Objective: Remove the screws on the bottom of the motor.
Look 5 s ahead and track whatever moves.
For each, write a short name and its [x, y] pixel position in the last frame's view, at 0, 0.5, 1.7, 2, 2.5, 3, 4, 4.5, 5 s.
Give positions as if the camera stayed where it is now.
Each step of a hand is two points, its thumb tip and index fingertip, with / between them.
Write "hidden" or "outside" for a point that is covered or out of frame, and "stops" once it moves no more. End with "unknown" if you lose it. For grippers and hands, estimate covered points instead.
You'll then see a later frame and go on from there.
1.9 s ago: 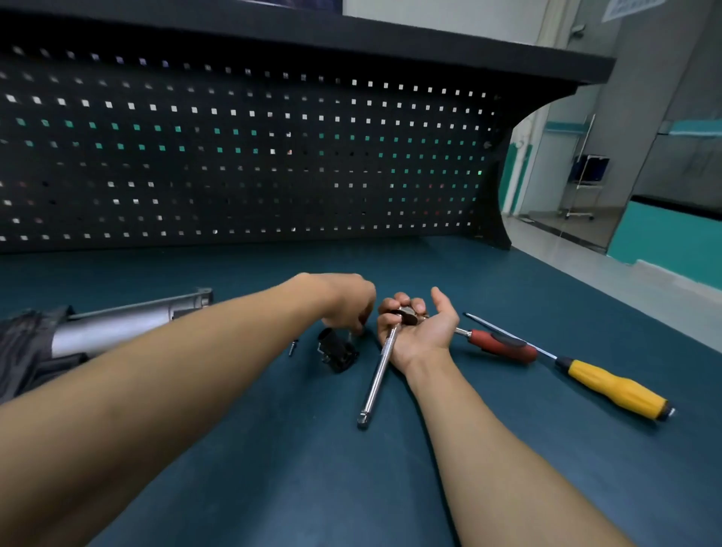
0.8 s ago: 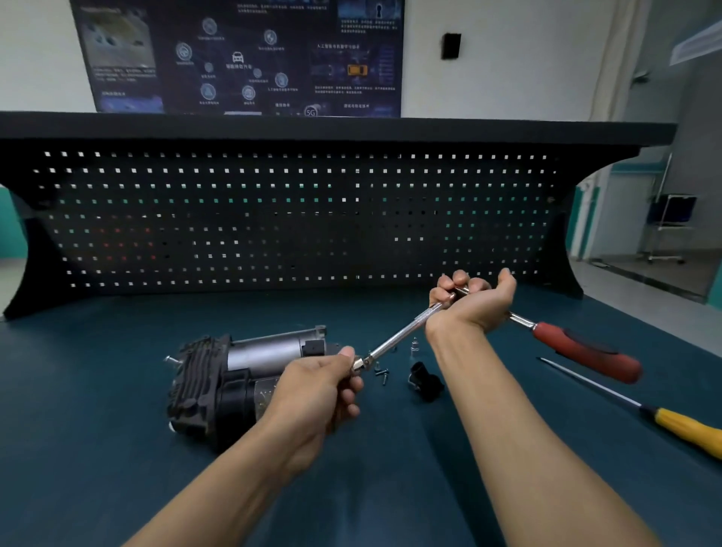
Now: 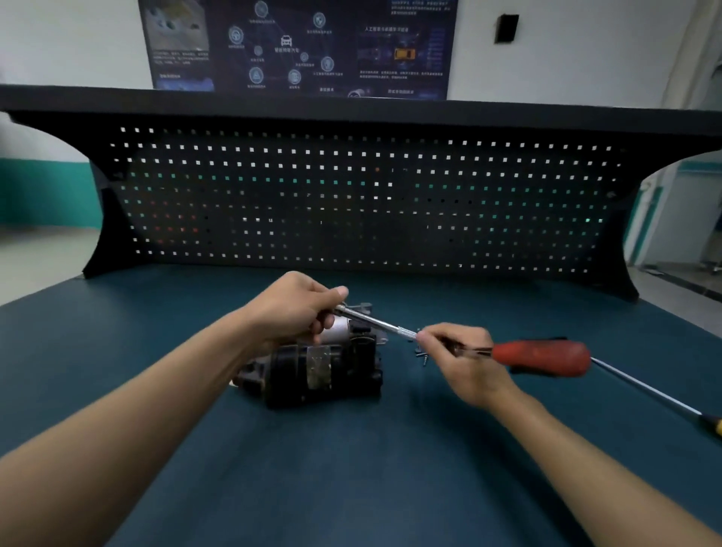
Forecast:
red-handled ratchet wrench with extension bar: [485, 352] [478, 373] [444, 335] [443, 338] [453, 369] [452, 379] [429, 327] [436, 329] [450, 371]
small chrome socket bit: [340, 308] [327, 404] [317, 393] [316, 393] hidden hidden hidden hidden hidden
left hand: [347, 288]/[342, 316] [304, 414]/[314, 340] [305, 397]/[311, 335] [332, 405]/[323, 333] [364, 396]/[337, 347] [363, 398]/[335, 349] [354, 397]/[340, 344] stops
right hand: [420, 334]/[420, 347] [423, 395]/[424, 400] [401, 364]/[429, 402] [400, 361]/[423, 402] [408, 376]/[425, 394] [403, 387]/[416, 390] [411, 356]/[423, 371] [413, 343]/[440, 376] [420, 386]/[432, 388]

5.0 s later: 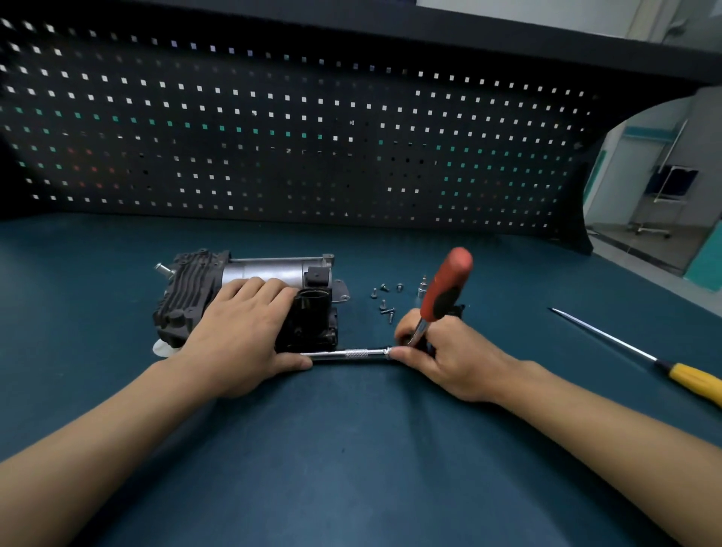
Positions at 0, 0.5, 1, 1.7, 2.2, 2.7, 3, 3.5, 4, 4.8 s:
red-handled ratchet wrench with extension bar: [421, 328] [422, 346] [400, 285] [424, 362] [411, 285] [399, 289] [426, 332] [424, 333] [410, 285] [418, 305]
left hand: [314, 363]/[292, 303] [315, 362]/[294, 303] [314, 361]/[295, 296] [353, 384]/[368, 317] [355, 344]/[358, 350] [356, 348]/[359, 354] [359, 347]/[359, 350] [359, 349]/[347, 282] [330, 354]/[289, 301] [331, 357]/[290, 302]
right hand: [389, 346]/[400, 347] [399, 354]/[395, 352] [383, 312]/[382, 333] [393, 360]/[391, 354] [389, 314]/[392, 337] [390, 343]/[391, 334] [396, 361]/[392, 346] [396, 346]/[392, 346] [386, 312]/[389, 334] [392, 341]/[393, 342]

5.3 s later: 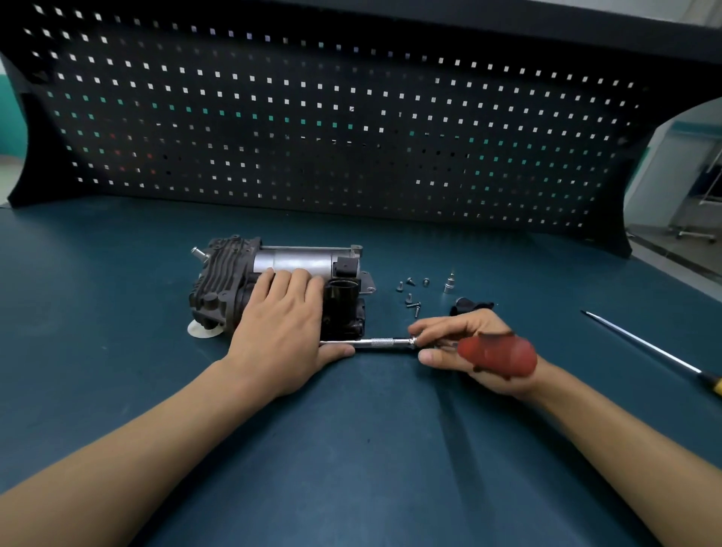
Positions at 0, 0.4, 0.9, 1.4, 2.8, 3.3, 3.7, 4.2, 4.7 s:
red-handled ratchet wrench with extension bar: [453, 346] [439, 280] [432, 280] [449, 310] [430, 277] [449, 310] [453, 343] [451, 371] [451, 321]
right hand: [419, 357]/[413, 341] [421, 305]/[418, 323] [420, 314]/[418, 327] [424, 344]/[420, 338] [417, 338]/[414, 319] [430, 357]/[418, 337] [432, 358]/[412, 332] [433, 373]/[420, 320] [412, 300]/[432, 346]

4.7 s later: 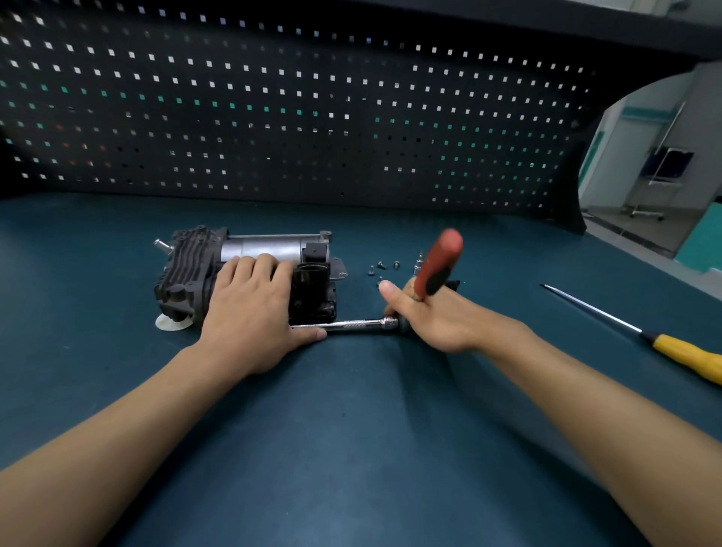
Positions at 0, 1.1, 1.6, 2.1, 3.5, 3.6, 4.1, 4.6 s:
red-handled ratchet wrench with extension bar: [419, 298] [418, 318] [419, 334] [406, 260] [418, 333] [419, 333] [418, 326] [416, 289]
left hand: [328, 332]/[286, 275] [329, 333]/[289, 275] [328, 330]/[289, 277] [327, 329]/[290, 276] [242, 267]/[245, 263] [244, 270]/[246, 263] [322, 332]/[294, 276] [350, 330]/[342, 263]
right hand: [380, 280]/[403, 324] [385, 295]/[408, 324] [379, 313]/[383, 321] [376, 264]/[387, 314] [382, 320]/[372, 315] [383, 320]/[373, 316] [373, 318]/[369, 321] [371, 282]/[371, 325]

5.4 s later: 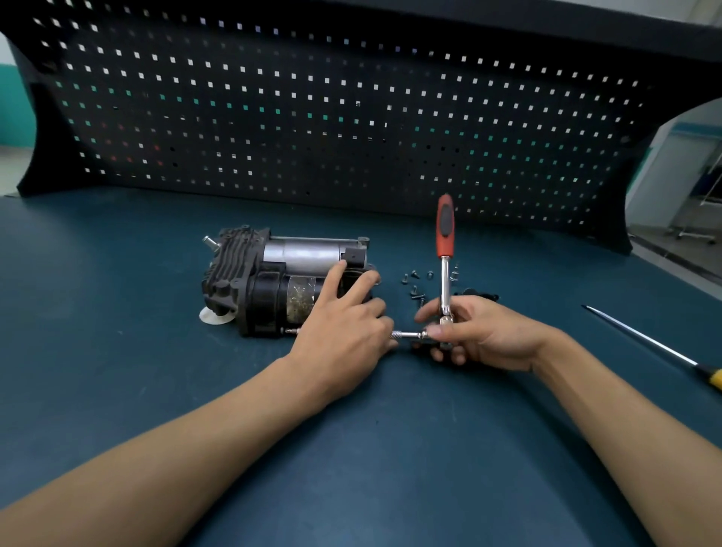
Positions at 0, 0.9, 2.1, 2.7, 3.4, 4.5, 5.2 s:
red-handled ratchet wrench with extension bar: [446, 273] [454, 310] [450, 273] [457, 326] [448, 270] [459, 347] [429, 271]
left hand: [389, 345]/[368, 339] [390, 333]/[369, 333] [389, 336]/[368, 335] [390, 335]/[366, 332] [394, 331]/[370, 331] [375, 330]/[366, 335] [383, 325]/[369, 331]
right hand: [425, 336]/[416, 324] [420, 330]/[413, 322] [432, 349]/[425, 317] [435, 353]/[434, 350] [422, 303]/[418, 311] [434, 359]/[431, 350] [422, 297]/[417, 315]

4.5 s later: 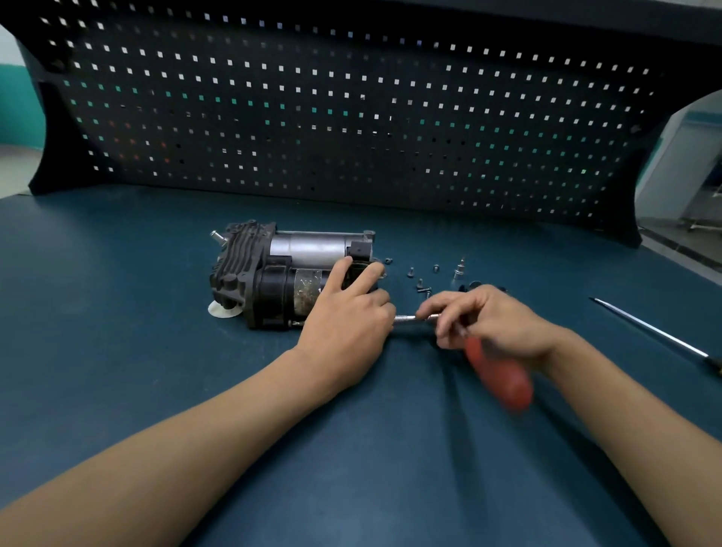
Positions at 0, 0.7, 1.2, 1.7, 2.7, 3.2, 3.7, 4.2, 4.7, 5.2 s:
red-handled ratchet wrench with extension bar: [466, 338] [435, 263] [457, 285] [460, 302] [463, 279] [465, 317] [464, 269] [439, 275] [436, 283] [454, 263]
right hand: [440, 351]/[437, 341] [428, 290]/[424, 307] [433, 328]/[429, 315] [427, 322]/[418, 315] [440, 335]/[430, 318] [425, 338]/[420, 326] [427, 294]/[417, 297] [429, 293]/[423, 309] [432, 302]/[425, 315] [443, 326]/[433, 305]

